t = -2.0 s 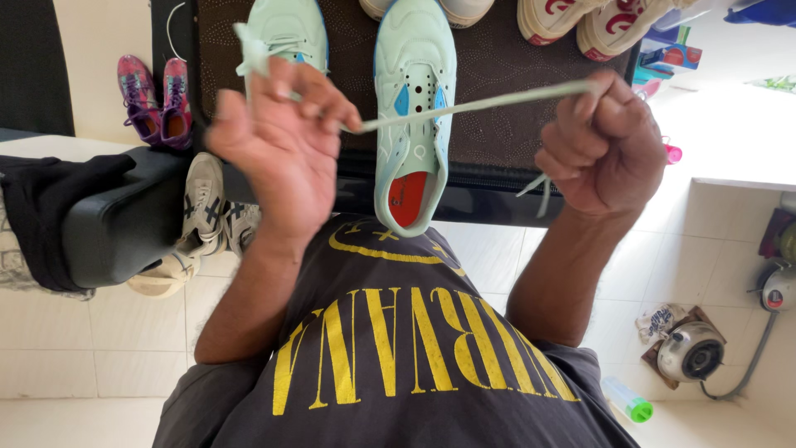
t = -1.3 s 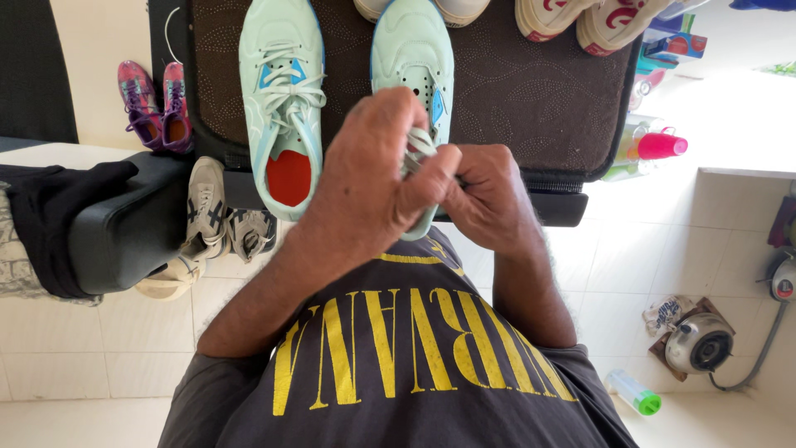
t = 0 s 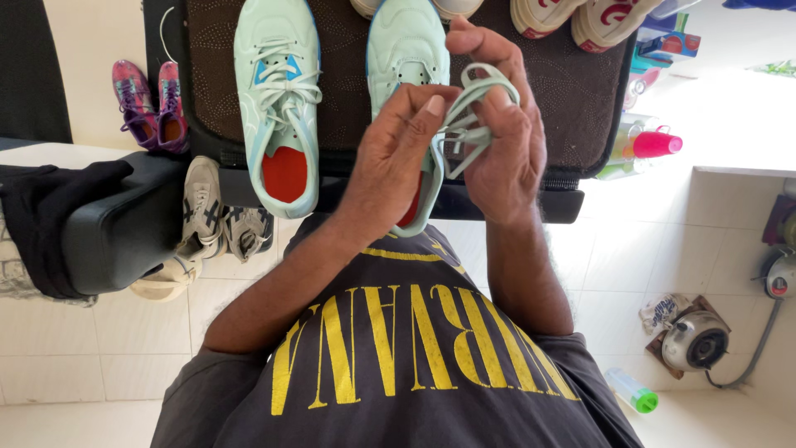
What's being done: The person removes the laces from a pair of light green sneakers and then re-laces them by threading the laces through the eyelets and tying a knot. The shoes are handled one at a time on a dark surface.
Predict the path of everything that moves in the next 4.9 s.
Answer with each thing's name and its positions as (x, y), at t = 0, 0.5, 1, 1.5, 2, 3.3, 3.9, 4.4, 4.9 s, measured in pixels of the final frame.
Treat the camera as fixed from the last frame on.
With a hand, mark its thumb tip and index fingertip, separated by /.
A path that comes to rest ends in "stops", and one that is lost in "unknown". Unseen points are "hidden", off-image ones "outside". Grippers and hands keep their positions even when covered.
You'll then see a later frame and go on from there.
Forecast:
light green sneaker: (408, 81) (408, 81) (408, 81) (408, 81) (424, 83) (419, 117) (398, 9) outside outside
light green sneaker: (280, 102) (280, 102) (280, 102) (280, 102) (280, 102) (286, 87) (294, 93) (271, 99) (283, 109)
light green shoelace: (470, 115) (429, 108) (473, 115) (437, 63) (446, 100) (430, 127) hidden hidden hidden
left hand: (428, 110)/(453, 116) (395, 99)/(439, 91) (455, 116)/(460, 137) (411, 70)/(422, 50) (431, 129)/(422, 85) (316, 137)/(243, 61) (314, 149)/(263, 84) (257, 165)/(235, 115) (273, 173)/(249, 123)
right hand: (503, 102)/(460, 54) (438, 95)/(429, 77) (553, 66)/(464, 110) (429, 152)/(461, 96) (453, 125)/(451, 118) (453, 157)/(453, 136) outside/(474, 10) unknown

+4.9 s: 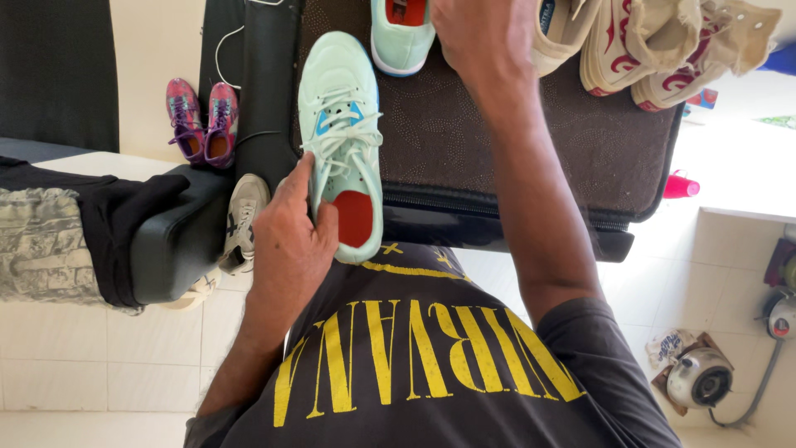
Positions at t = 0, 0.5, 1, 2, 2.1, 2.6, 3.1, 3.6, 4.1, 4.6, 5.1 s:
light green sneaker: (341, 144) (478, 160) (494, 151) (463, 155) (463, 155) (458, 153) (453, 153) (444, 155) (447, 152) (447, 152) (459, 146)
light green shoelace: (343, 134) (343, 134) (499, 147) (473, 160) (474, 160) (487, 156) (455, 148) (448, 152) (455, 149) (458, 161) (469, 148)
left hand: (324, 200)/(308, 154) (433, 221)/(430, 166) (472, 204)/(462, 161) (465, 172)/(461, 153) (465, 170)/(462, 153) (447, 166)/(444, 158) (445, 153)/(436, 148) (439, 164)/(431, 150) (400, 134)/(410, 135) (311, 114)/(318, 112) (458, 193)/(438, 166)
right hand: outside (529, 160)/(532, 129) (520, 161)/(523, 145) (504, 174)/(502, 163) (503, 175)/(501, 164) (629, 150)/(621, 151) (488, 165)/(491, 157) (465, 174)/(466, 170) (528, 182)/(532, 194) (635, 140)/(605, 133) (506, 173)/(512, 144)

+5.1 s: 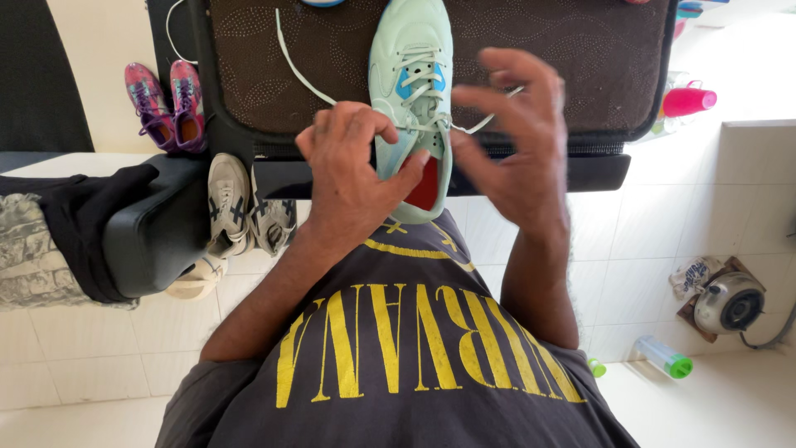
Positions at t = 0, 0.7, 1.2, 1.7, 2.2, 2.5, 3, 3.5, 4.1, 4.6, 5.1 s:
light green shoelace: (422, 106) (432, 109) (436, 118) (426, 120) (435, 107) (434, 102) (432, 106) (385, 123) (385, 119) (428, 117) (423, 106)
left hand: (418, 160)/(388, 133) (402, 156)/(388, 150) (405, 157)/(385, 148) (413, 114)/(403, 106) (450, 134)/(423, 125) (446, 132)/(428, 124) (418, 112)/(412, 119) (272, 85)/(270, 80) (362, 122)/(309, 87) (420, 152)/(389, 98) (424, 161)/(391, 96)
right hand: (467, 130)/(467, 96) (483, 118)/(464, 121) (604, 154)/(573, 167) (455, 194)/(455, 205) (446, 152)/(463, 115) (441, 150)/(461, 107) (440, 153)/(454, 107) (440, 152)/(453, 103) (448, 152)/(449, 149) (588, 149)/(551, 194) (447, 132)/(452, 126)

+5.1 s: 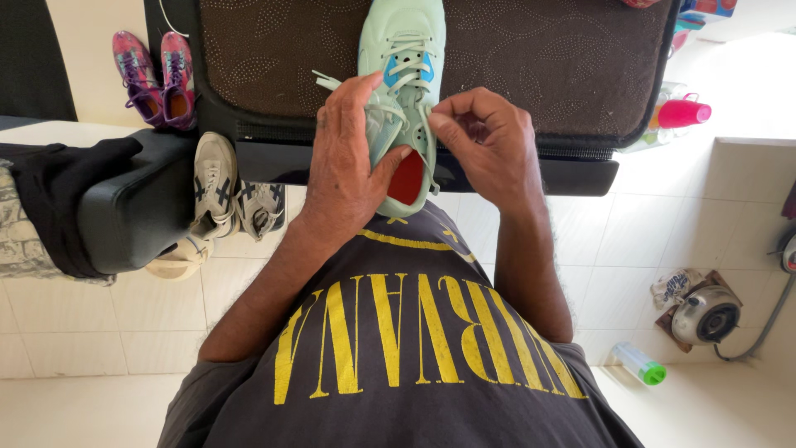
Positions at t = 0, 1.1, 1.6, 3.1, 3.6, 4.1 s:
light green shoelace: (410, 95) (424, 98) (429, 100) (410, 88) (439, 106) (407, 85)
left hand: (409, 152)/(378, 81) (405, 147)/(375, 79) (406, 146)/(377, 78) (402, 147)/(366, 81) (404, 148)/(366, 82) (404, 153)/(362, 129)
right hand: (433, 124)/(440, 118) (481, 104)/(472, 108) (454, 130)/(450, 122) (443, 127)/(448, 113) (547, 87)/(545, 92) (433, 113)/(439, 98)

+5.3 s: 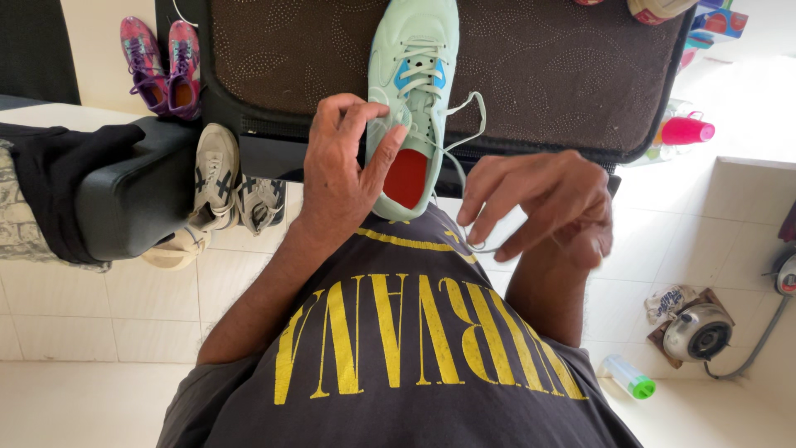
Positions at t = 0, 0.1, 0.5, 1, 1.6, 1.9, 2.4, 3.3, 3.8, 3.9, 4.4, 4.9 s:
light green shoelace: (434, 109) (425, 92) (413, 95) (401, 95) (395, 102) (396, 99) (383, 96) (380, 89) (380, 89) (384, 84) (381, 85) (374, 75)
left hand: (404, 134)/(382, 113) (405, 131)/(387, 116) (402, 118)/(387, 119) (372, 90)/(376, 95) (396, 132)/(380, 114) (387, 121)/(384, 120) (331, 86)/(348, 89) (330, 77)/(347, 86) (311, 59)/(330, 66) (327, 63)/(336, 59) (354, 100)/(294, 45) (293, 95)/(224, 28)
right hand: (573, 252)/(508, 256) (510, 195)/(486, 214) (426, 142)/(441, 131) (432, 142)/(443, 133) (417, 156)/(425, 137) (410, 169)/(419, 136) (410, 167)/(419, 130) (417, 161)/(425, 136) (416, 158)/(427, 139) (412, 165)/(424, 135) stops

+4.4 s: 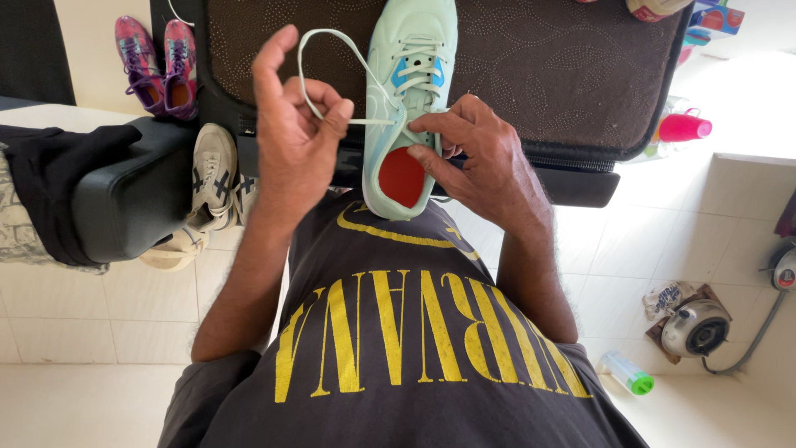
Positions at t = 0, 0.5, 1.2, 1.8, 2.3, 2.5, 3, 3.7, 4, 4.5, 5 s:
light green shoelace: (377, 85) (370, 74) (410, 74) stops
left hand: (350, 100)/(290, 44) (289, 95)/(219, 28) (370, 134)/(370, 123) (381, 141)/(372, 121) (398, 143)/(379, 111) (389, 142)/(380, 118) (384, 137)/(399, 102) (394, 124)/(395, 100) (396, 115)/(396, 97) (402, 121)/(401, 92) (400, 128)/(405, 97)
right hand: (414, 159)/(419, 131) (414, 163)/(421, 128) (427, 147)/(432, 125) (433, 147)/(439, 122) (432, 157)/(480, 73) (440, 158)/(482, 76) (444, 150)/(451, 104) (433, 142)/(438, 117) (435, 122)/(445, 119) (422, 121)/(435, 113) (425, 119)/(432, 105)

